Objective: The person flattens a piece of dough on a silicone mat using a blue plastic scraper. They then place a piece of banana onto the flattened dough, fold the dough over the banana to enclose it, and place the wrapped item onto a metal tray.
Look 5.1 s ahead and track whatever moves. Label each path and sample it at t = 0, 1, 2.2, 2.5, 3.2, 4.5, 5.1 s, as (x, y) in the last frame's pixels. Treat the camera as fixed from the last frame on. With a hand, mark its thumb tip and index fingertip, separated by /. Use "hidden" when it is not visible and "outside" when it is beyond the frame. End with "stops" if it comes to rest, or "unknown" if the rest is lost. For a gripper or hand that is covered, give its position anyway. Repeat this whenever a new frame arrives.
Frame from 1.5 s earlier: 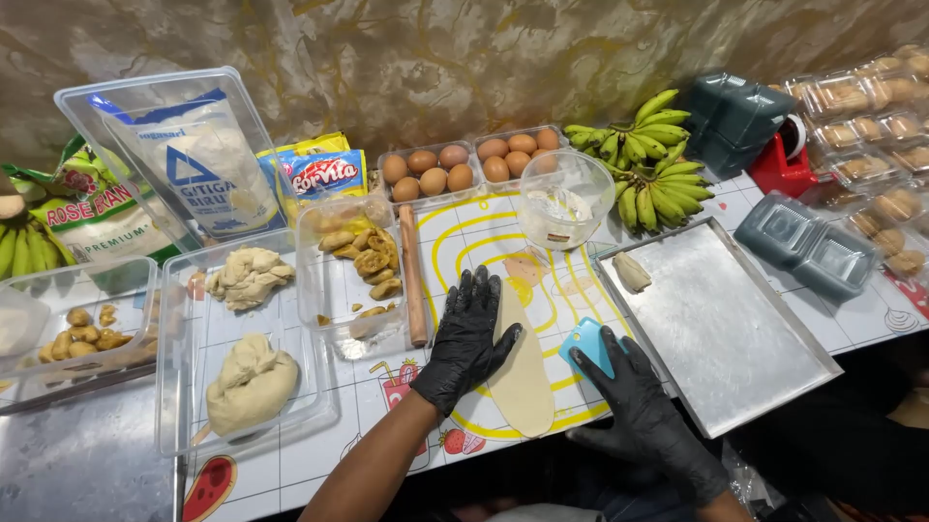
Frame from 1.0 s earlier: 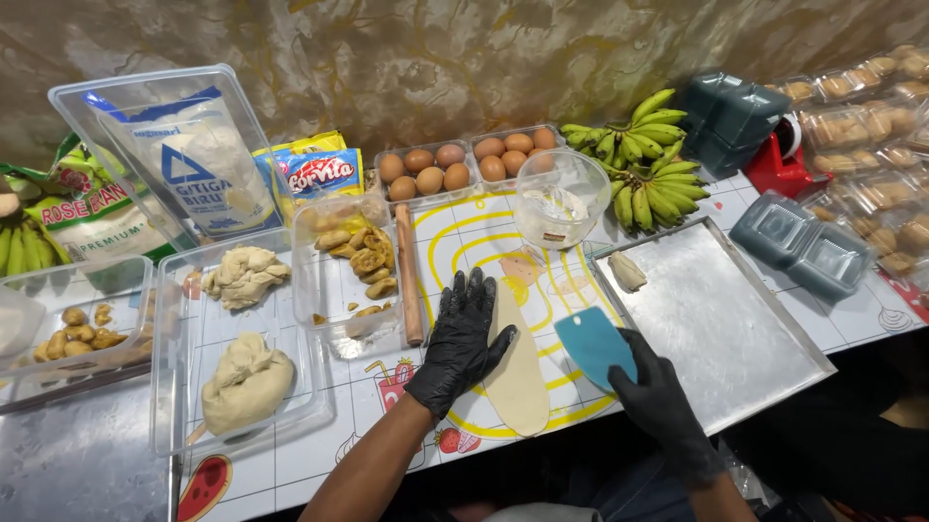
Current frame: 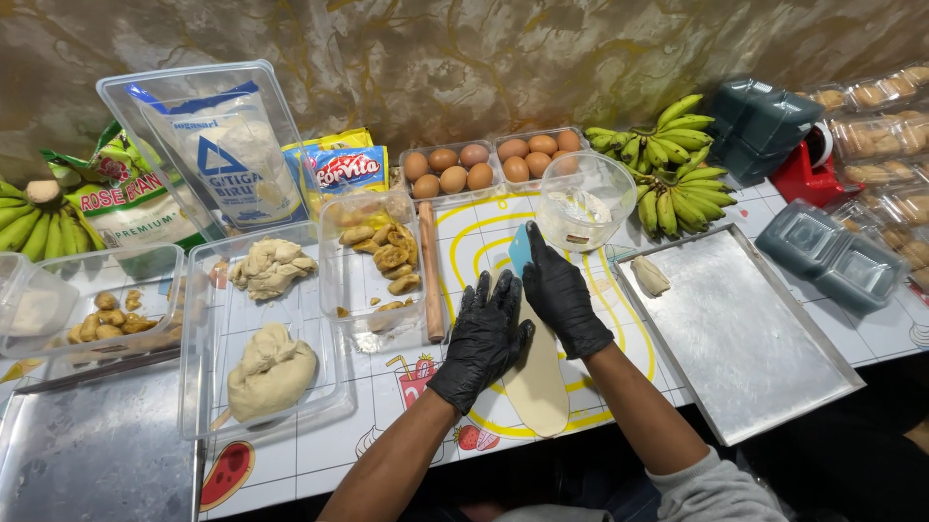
blue plastic scraper: (523, 255) (556, 360) (598, 308) stops
thin dough trimming: hidden hidden (542, 330) (543, 336) (594, 387) (498, 210) (491, 215)
left hand: (532, 323)/(521, 278) (515, 317)/(513, 279) (510, 318)/(510, 278) (510, 317)/(509, 277) (506, 316)/(505, 277) (496, 302)/(493, 268) (451, 281)/(460, 258)
right hand: (530, 268)/(530, 224) (565, 393)/(562, 346) (537, 292)/(536, 268) (528, 304)/(530, 280) (578, 375)/(576, 371) (507, 181)/(501, 169) (563, 359)/(592, 299)

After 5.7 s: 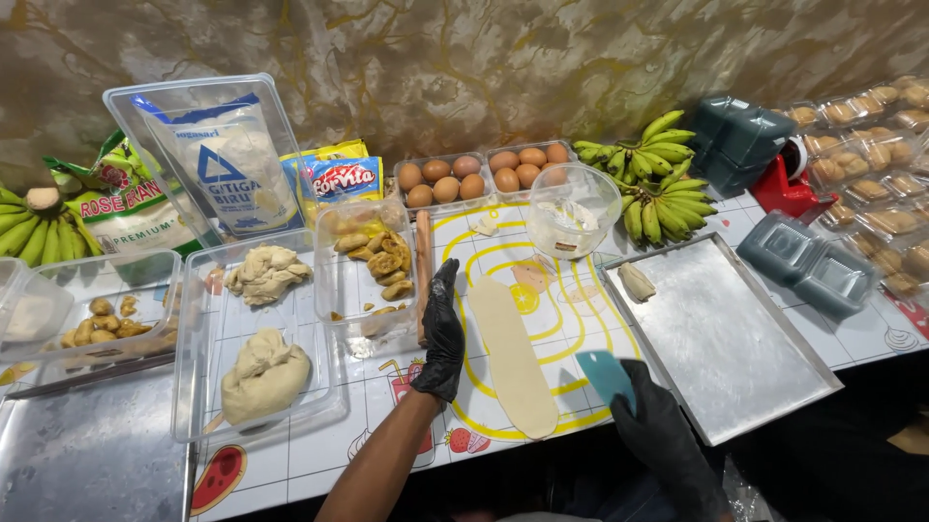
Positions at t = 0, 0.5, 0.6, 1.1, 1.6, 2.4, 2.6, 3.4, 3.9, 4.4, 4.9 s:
blue plastic scraper: (607, 380) (492, 286) (484, 283) (468, 269) (475, 312) (582, 314) (572, 281) (574, 283) (574, 283) (574, 283) (557, 313)
thin dough trimming: hidden hidden hidden hidden hidden (492, 370) (492, 370) (495, 375) (508, 272) (466, 227) (466, 227)
left hand: (438, 285)/(448, 263) (432, 285)/(445, 259) (434, 282)/(445, 259) (430, 281)/(444, 257) (428, 284)/(442, 259) (429, 285)/(444, 261) (430, 285)/(443, 260) (430, 287)/(440, 262) (432, 286)/(439, 260) (495, 297)/(474, 261) (502, 316)/(480, 275)
right hand: (617, 397)/(618, 366) (502, 293)/(505, 239) (493, 288)/(496, 237) (483, 287)/(484, 232) (495, 339)/(490, 280) (597, 341)/(585, 290) (534, 302)/(550, 269) (502, 374)/(499, 368) (507, 180)/(512, 173) (501, 253)/(498, 224) (555, 362)/(548, 333)

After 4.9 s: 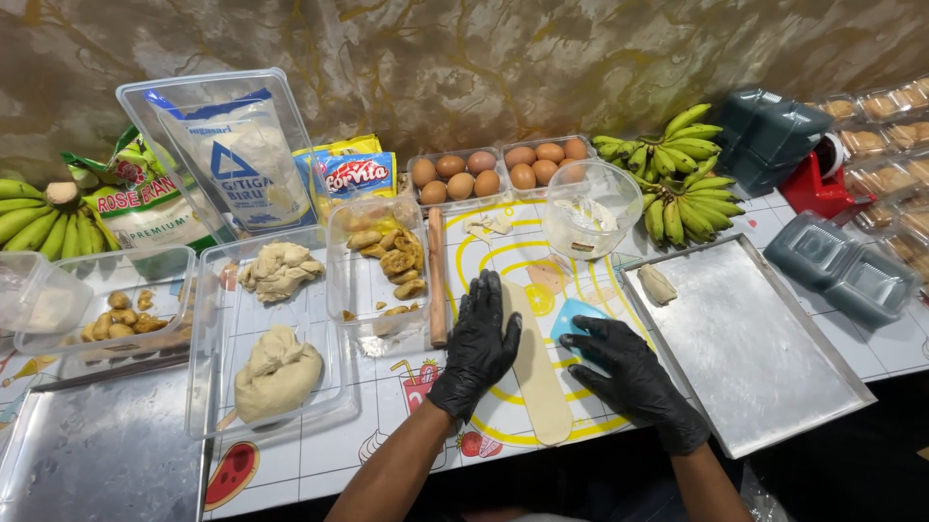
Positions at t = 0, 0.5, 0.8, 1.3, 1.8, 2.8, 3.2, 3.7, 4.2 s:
blue plastic scraper: (581, 329) (589, 367) (598, 403) (537, 310) (479, 275) (511, 257) (504, 251) (506, 258) (495, 273)
left hand: (517, 320)/(495, 277) (470, 305)/(463, 267) (468, 301)/(463, 266) (468, 297)/(458, 264) (475, 290)/(459, 269) (472, 287)/(444, 258) stops
right hand: (572, 369)/(565, 338) (602, 394)/(596, 340) (632, 435)/(608, 388) (550, 318)/(552, 289) (499, 281)/(494, 256) (524, 268)/(529, 228) (515, 273)/(529, 224) (522, 271)/(546, 223) (511, 285)/(541, 242)

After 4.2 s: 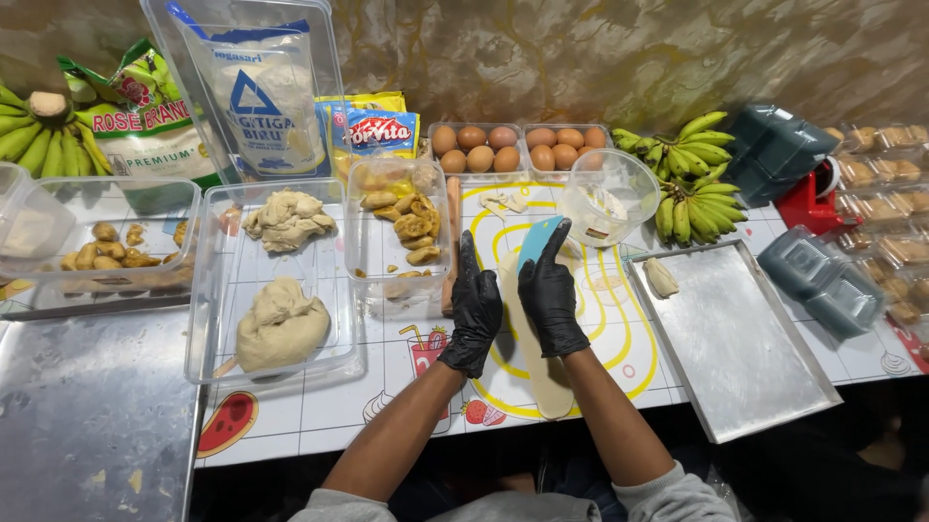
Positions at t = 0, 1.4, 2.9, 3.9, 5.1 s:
blue plastic scraper: (541, 245) (611, 299) (611, 303) (608, 305) (593, 288)
small dough scrap: hidden (520, 262) (527, 223) hidden (491, 191)
left hand: (489, 265)/(465, 226) (523, 259)/(521, 251) (525, 215)/(519, 210) (528, 211)/(524, 166) (548, 317)/(508, 260)
right hand: (527, 265)/(562, 225) (616, 319)/(637, 290) (610, 320)/(634, 294) (614, 325)/(632, 288) (606, 308)/(611, 287)

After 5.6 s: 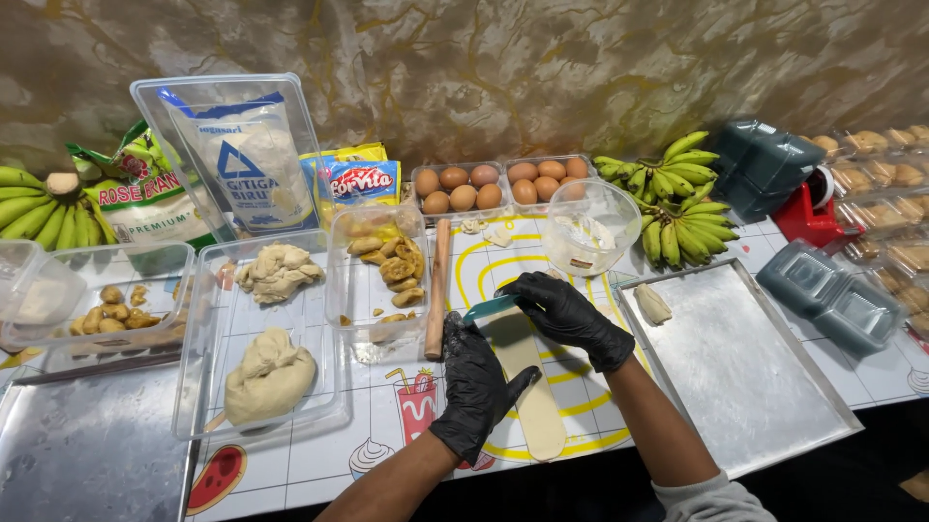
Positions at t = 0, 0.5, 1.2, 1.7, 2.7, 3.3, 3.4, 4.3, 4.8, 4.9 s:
blue plastic scraper: (493, 307) (479, 311) (578, 282) (559, 282) (482, 281) (480, 289) (482, 289) (494, 249) (489, 204) (488, 199)
dough end offcut: hidden hidden hidden hidden (507, 309) hidden hidden (507, 276) (505, 235) (506, 241)
left hand: (538, 362)/(471, 319) (535, 371)/(470, 338) (548, 373)/(504, 314) (523, 344)/(477, 301) (531, 354)/(482, 329) (512, 347)/(479, 331) (512, 345)/(479, 327) (510, 345)/(484, 315) stops
right hand: (519, 298)/(505, 294) (504, 303)/(490, 292) (574, 292)/(562, 274) (576, 289)/(567, 259) (502, 285)/(492, 260) (484, 308)/(487, 257) (481, 316)/(487, 258) (512, 245)/(515, 231) (514, 211)/(516, 207) (515, 209)/(520, 207)

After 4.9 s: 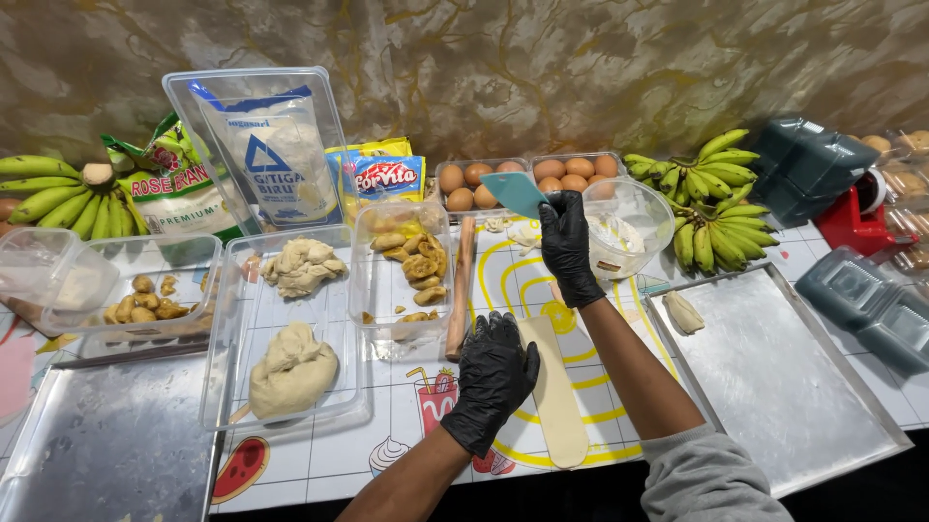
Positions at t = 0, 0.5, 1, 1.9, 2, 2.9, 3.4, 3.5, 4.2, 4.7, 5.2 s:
blue plastic scraper: (515, 194) (550, 284) (567, 291) stops
peeled banana piece: (388, 242) (388, 242) (388, 242) (388, 242) (388, 242) (374, 242) (565, 421) (572, 441) (579, 449) (575, 452) (569, 456)
left hand: (533, 343)/(509, 312) (533, 346)/(509, 315) (554, 360)/(532, 314) (414, 438)/(408, 397) (417, 438)/(404, 394) (412, 431)/(399, 388) (447, 458)/(449, 422) (496, 475)/(492, 441) (565, 469)/(559, 447) (557, 466)/(553, 441) (563, 471)/(559, 436)
right hand: (543, 205)/(548, 203) (571, 298)/(568, 294) (575, 311)/(575, 300) (454, 229)/(449, 219) (417, 230)/(406, 218) (380, 252)/(383, 236) (565, 438)/(562, 406) (572, 450)/(568, 425) (573, 456)/(578, 433) (577, 468)/(575, 432) (598, 348)/(599, 312)

